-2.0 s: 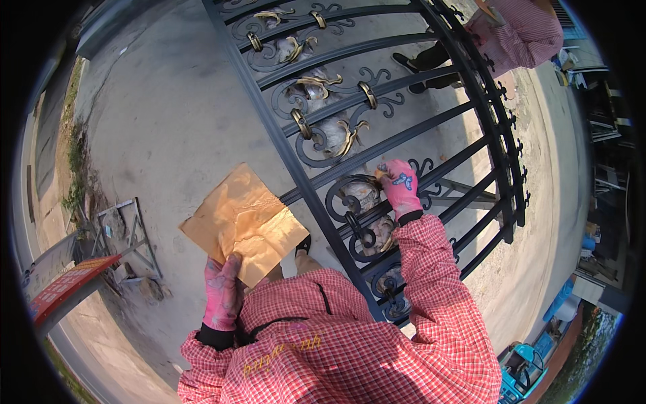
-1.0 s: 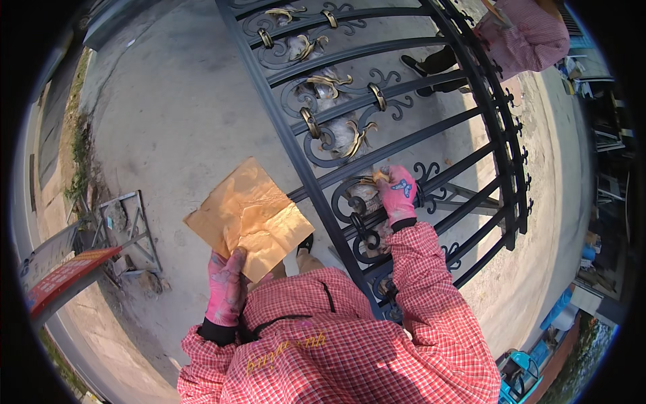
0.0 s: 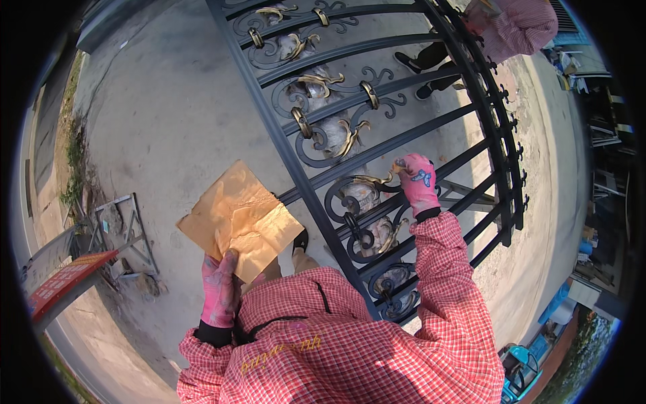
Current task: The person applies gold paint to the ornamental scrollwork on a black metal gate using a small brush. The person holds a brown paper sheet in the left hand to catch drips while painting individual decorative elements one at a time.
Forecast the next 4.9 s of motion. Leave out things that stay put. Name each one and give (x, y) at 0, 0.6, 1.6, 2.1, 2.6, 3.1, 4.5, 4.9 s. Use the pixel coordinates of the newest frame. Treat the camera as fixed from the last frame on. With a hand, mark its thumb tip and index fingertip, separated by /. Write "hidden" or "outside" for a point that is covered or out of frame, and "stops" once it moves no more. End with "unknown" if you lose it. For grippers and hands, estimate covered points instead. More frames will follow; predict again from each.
gold-stained brown paper sheet: (239, 220) (249, 222) (303, 203) (339, 195) (338, 191) (316, 181) (317, 171) (322, 175)
small gold-stained paint applicator: (399, 167) (369, 187) (411, 189) (388, 211) (389, 222) (412, 190) (409, 193) (414, 211)
left hand: (231, 251)/(224, 230) (242, 250)/(233, 229) (288, 228)/(287, 207) (319, 217)/(322, 198) (317, 211)/(317, 193) (300, 199)/(294, 184) (300, 187)/(297, 174) (307, 191)/(299, 176)
right hand: (399, 173)/(395, 166) (378, 195)/(373, 192) (413, 194)/(419, 180) (376, 222)/(388, 203) (389, 227)/(395, 213) (411, 195)/(417, 189) (409, 199)/(414, 194) (411, 214)/(416, 208)

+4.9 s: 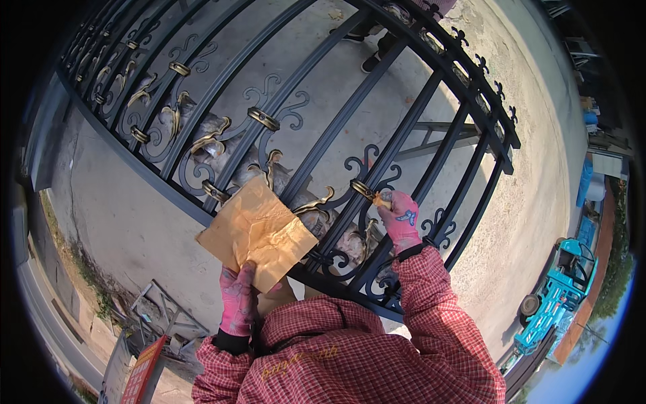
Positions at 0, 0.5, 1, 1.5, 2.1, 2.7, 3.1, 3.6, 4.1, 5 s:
gold-stained brown paper sheet: (257, 233) (263, 237) (257, 248) (245, 264) (208, 303) (208, 321) (219, 329) (226, 330) (236, 329) (248, 325)
small gold-stained paint applicator: (381, 201) (374, 198) (380, 201) (391, 221) (322, 240) (316, 235) (311, 234) (333, 247) (328, 246) (333, 251)
left hand: (247, 262)/(240, 243) (256, 266)/(247, 247) (255, 276)/(245, 257) (244, 294)/(234, 272) (209, 328)/(201, 310) (214, 345)/(205, 329) (227, 352)/(217, 336) (235, 352)/(224, 337) (244, 351)/(233, 337) (256, 349)/(242, 331)
right hand: (379, 206)/(382, 196) (376, 205)/(379, 194) (378, 208)/(381, 197) (395, 225)/(395, 209) (328, 244)/(324, 237) (324, 240)/(319, 236) (320, 236)/(311, 230) (334, 248)/(329, 240) (334, 252)/(330, 246) (338, 255)/(335, 248)

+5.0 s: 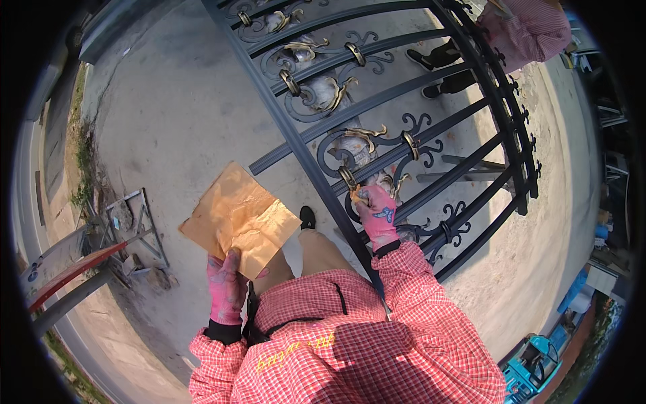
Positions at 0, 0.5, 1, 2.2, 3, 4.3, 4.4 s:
gold-stained brown paper sheet: (239, 220) (244, 220) (270, 231) (313, 258) (306, 265) (297, 266) (298, 265)
small gold-stained paint applicator: (357, 197) (354, 194) (392, 247) (424, 216) (418, 213) (407, 223) (415, 221)
left hand: (233, 250)/(225, 230) (235, 248)/(230, 228) (251, 257)/(254, 234) (304, 288)/(291, 262) (300, 294)/(288, 269) (288, 295)/(278, 271) (288, 295)/(277, 271)
right hand: (360, 204)/(362, 194) (354, 201)/(356, 192) (403, 255)/(399, 235) (425, 217)/(423, 209) (413, 222)/(415, 215) stops

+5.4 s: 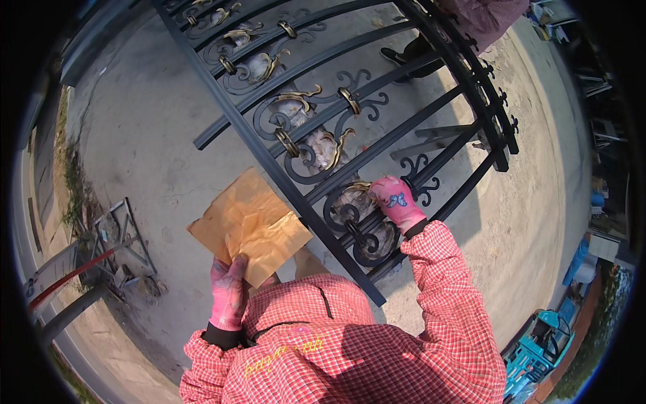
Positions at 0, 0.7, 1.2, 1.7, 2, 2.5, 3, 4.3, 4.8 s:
gold-stained brown paper sheet: (249, 226) (250, 239) (270, 241) (294, 256) (303, 259) (304, 260) (296, 267) (297, 273) (295, 274)
small gold-stained paint applicator: (372, 190) (377, 177) (397, 183) (332, 267) (346, 272) (413, 219) (406, 211) (392, 230) (391, 234)
left hand: (241, 256)/(236, 234) (244, 269)/(238, 247) (257, 270)/(253, 246) (278, 279)/(285, 257) (286, 282)/(291, 260) (293, 289)/(288, 267) (290, 296)/(280, 274) (293, 302)/(284, 279) (290, 304)/(279, 279)
right hand: (377, 200)/(369, 195) (380, 182)/(376, 176) (396, 190)/(403, 175) (330, 277)/(333, 267) (340, 283)/(343, 272) (412, 225)/(415, 216) (411, 214)/(411, 206) (394, 235)/(394, 229) (390, 237)/(392, 234)

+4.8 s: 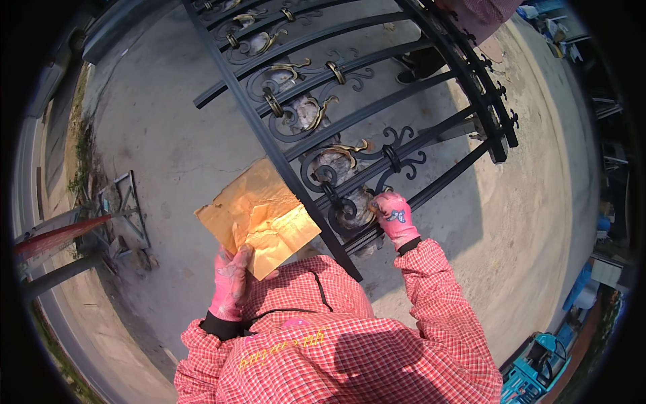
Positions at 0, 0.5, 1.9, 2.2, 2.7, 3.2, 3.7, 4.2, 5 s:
gold-stained brown paper sheet: (258, 217) (261, 214) (264, 209) (264, 209) (265, 200) (281, 163) (289, 158) (288, 159) (283, 142)
small gold-stained paint applicator: (373, 206) (372, 198) (390, 194) (386, 192) (396, 191) (388, 175) (325, 160) (405, 169) (395, 161)
left hand: (247, 245)/(243, 223) (250, 243)/(247, 221) (255, 238)/(252, 219) (253, 237)/(251, 219) (253, 223)/(251, 205) (258, 184)/(265, 167) (272, 177)/(279, 162) (269, 177)/(271, 164) (264, 160)/(267, 148)
right hand: (373, 210)/(374, 206) (371, 202)/(373, 195) (390, 198)/(391, 190) (392, 195)/(393, 187) (397, 192)/(399, 185) (392, 179)/(401, 166) (324, 170)/(327, 152) (404, 173)/(405, 166) (395, 162)/(397, 159)

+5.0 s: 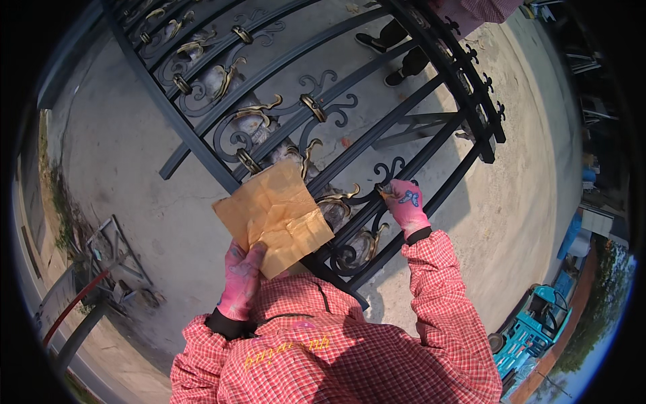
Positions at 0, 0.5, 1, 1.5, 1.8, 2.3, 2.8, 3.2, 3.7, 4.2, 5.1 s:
gold-stained brown paper sheet: (274, 217) (266, 220) (267, 219) (271, 224) (276, 225) (279, 228) (283, 227) (278, 227) (276, 229) (268, 231) (286, 207)
small gold-stained paint applicator: (386, 193) (390, 195) (382, 183) (390, 201) (389, 200) (391, 213) (389, 209) (387, 205) (391, 209) (391, 206) (373, 246)
left hand: (261, 245)/(258, 224) (255, 247)/(251, 226) (256, 248)/(252, 228) (260, 251)/(254, 229) (264, 254)/(256, 231) (269, 254)/(260, 231) (272, 255)/(262, 232) (269, 255)/(259, 232) (266, 258)/(255, 234) (260, 263)/(249, 238) (259, 224)/(267, 204)
right hand: (386, 194)/(388, 191) (387, 196)/(389, 190) (383, 188)/(385, 184) (392, 203)/(395, 197) (394, 207)/(396, 201) (392, 214)/(394, 204) (394, 213)/(394, 205) (391, 215)/(393, 205) (390, 212)/(392, 202) (391, 210)/(393, 204) (376, 255)/(387, 248)

